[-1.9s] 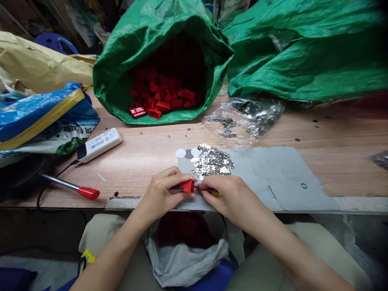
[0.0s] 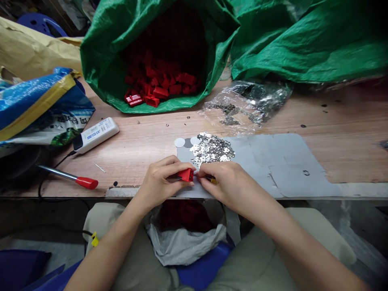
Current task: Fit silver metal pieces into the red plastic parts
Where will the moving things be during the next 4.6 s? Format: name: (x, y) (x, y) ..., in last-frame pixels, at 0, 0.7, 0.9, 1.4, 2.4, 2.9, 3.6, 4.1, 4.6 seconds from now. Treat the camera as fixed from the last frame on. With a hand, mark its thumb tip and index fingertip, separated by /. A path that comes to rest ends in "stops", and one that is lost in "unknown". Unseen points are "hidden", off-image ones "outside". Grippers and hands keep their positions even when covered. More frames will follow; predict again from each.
red plastic part: (186, 175) (186, 175) (186, 175) (175, 162) (121, 159) (116, 160) hidden hidden hidden
small yellow-handled screwdriver: (209, 179) (212, 179) (211, 179) (195, 180) (144, 181) hidden hidden hidden hidden
left hand: (193, 182)/(196, 170) (193, 182)/(196, 169) (194, 181)/(196, 170) (186, 165)/(177, 159) (104, 145)/(129, 157) (98, 145)/(126, 158) (190, 222)/(190, 215) (155, 152)/(147, 137) (153, 136)/(141, 124)
right hand: (205, 177)/(202, 184) (204, 177)/(203, 185) (206, 178)/(203, 186) (202, 166)/(199, 167) (135, 166)/(116, 157) (125, 168)/(121, 157) (157, 95)/(160, 88) (175, 125)/(172, 125) (150, 116)/(154, 119)

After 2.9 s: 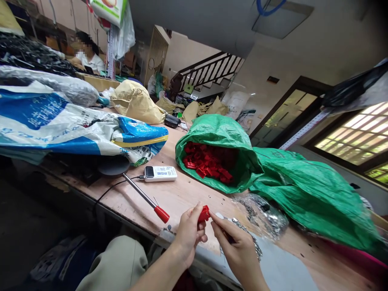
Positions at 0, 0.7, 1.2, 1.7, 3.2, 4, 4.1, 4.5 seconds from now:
red plastic part: hidden hidden hidden (206, 180) (215, 210) (223, 228) (223, 228) (224, 224)
small yellow-handled screwdriver: hidden hidden hidden hidden (260, 226) (242, 229) (243, 231) (245, 231)
left hand: (204, 200)/(203, 215) outside (212, 219)/(208, 203) (205, 202)/(199, 188) (220, 202)/(212, 205) (233, 219)/(222, 223) (232, 217)/(222, 222) (230, 215)/(223, 220)
right hand: (213, 226)/(207, 214) (208, 173)/(210, 169) (217, 202)/(214, 200) (203, 185)/(204, 188) (245, 215)/(241, 211) (227, 224)/(226, 218) (232, 225)/(226, 220) (234, 225)/(225, 227)

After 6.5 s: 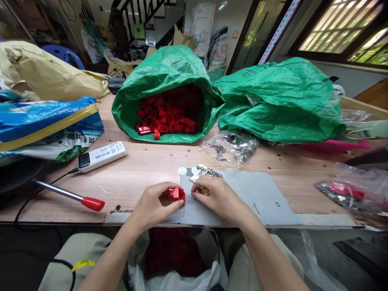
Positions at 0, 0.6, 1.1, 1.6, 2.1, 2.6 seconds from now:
small yellow-handled screwdriver: (203, 190) (207, 198) (203, 193) (199, 188) (203, 191) (199, 193)
right hand: (197, 192)/(194, 195) (200, 200)/(200, 202) (191, 197)/(189, 198) (188, 197)/(192, 192) (190, 196)/(196, 193) (190, 195)/(196, 195)

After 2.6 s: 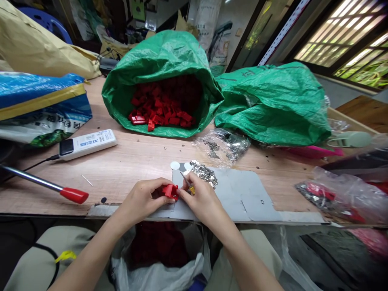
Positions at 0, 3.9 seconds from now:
left hand: (174, 198)/(174, 192) (183, 202)/(180, 188)

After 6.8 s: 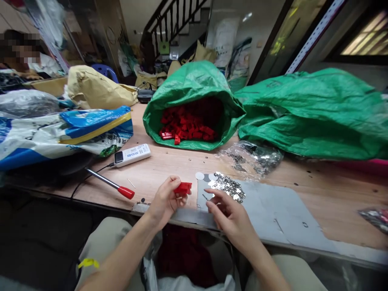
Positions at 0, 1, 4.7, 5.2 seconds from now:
red plastic part: (183, 188) (163, 186) (175, 190) (190, 240)
small yellow-handled screwdriver: (215, 205) (179, 213) hidden hidden
left hand: (181, 179)/(181, 184) (163, 178)/(157, 194) (179, 186)/(170, 198) (199, 251)/(191, 247)
right hand: (208, 201)/(203, 191) (166, 200)/(153, 189) unknown

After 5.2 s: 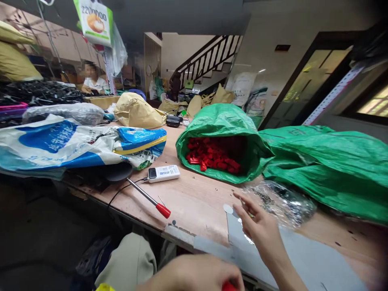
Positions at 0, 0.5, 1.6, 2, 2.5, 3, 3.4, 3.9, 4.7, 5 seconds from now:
red plastic part: hidden hidden (215, 207) (217, 208) (226, 208) (233, 221) stops
small yellow-handled screwdriver: hidden hidden hidden hidden (260, 221) (256, 226) (253, 229) (252, 228) (258, 230) (256, 230)
left hand: outside (251, 284)/(256, 278) (223, 211)/(218, 205) (216, 202)/(220, 205) (228, 212)/(226, 202) (243, 234)/(236, 217) (241, 234)/(236, 216) (239, 231)/(233, 215) (242, 233)/(233, 216) (241, 236)/(235, 218)
right hand: (234, 202)/(232, 194) (212, 162)/(211, 163) (256, 195)/(260, 198) (256, 196)/(256, 198) (244, 212)/(242, 208) (238, 218)/(237, 213) (242, 221)/(238, 222) (241, 221)/(240, 224) (241, 218)/(241, 227) (239, 218)/(240, 227)

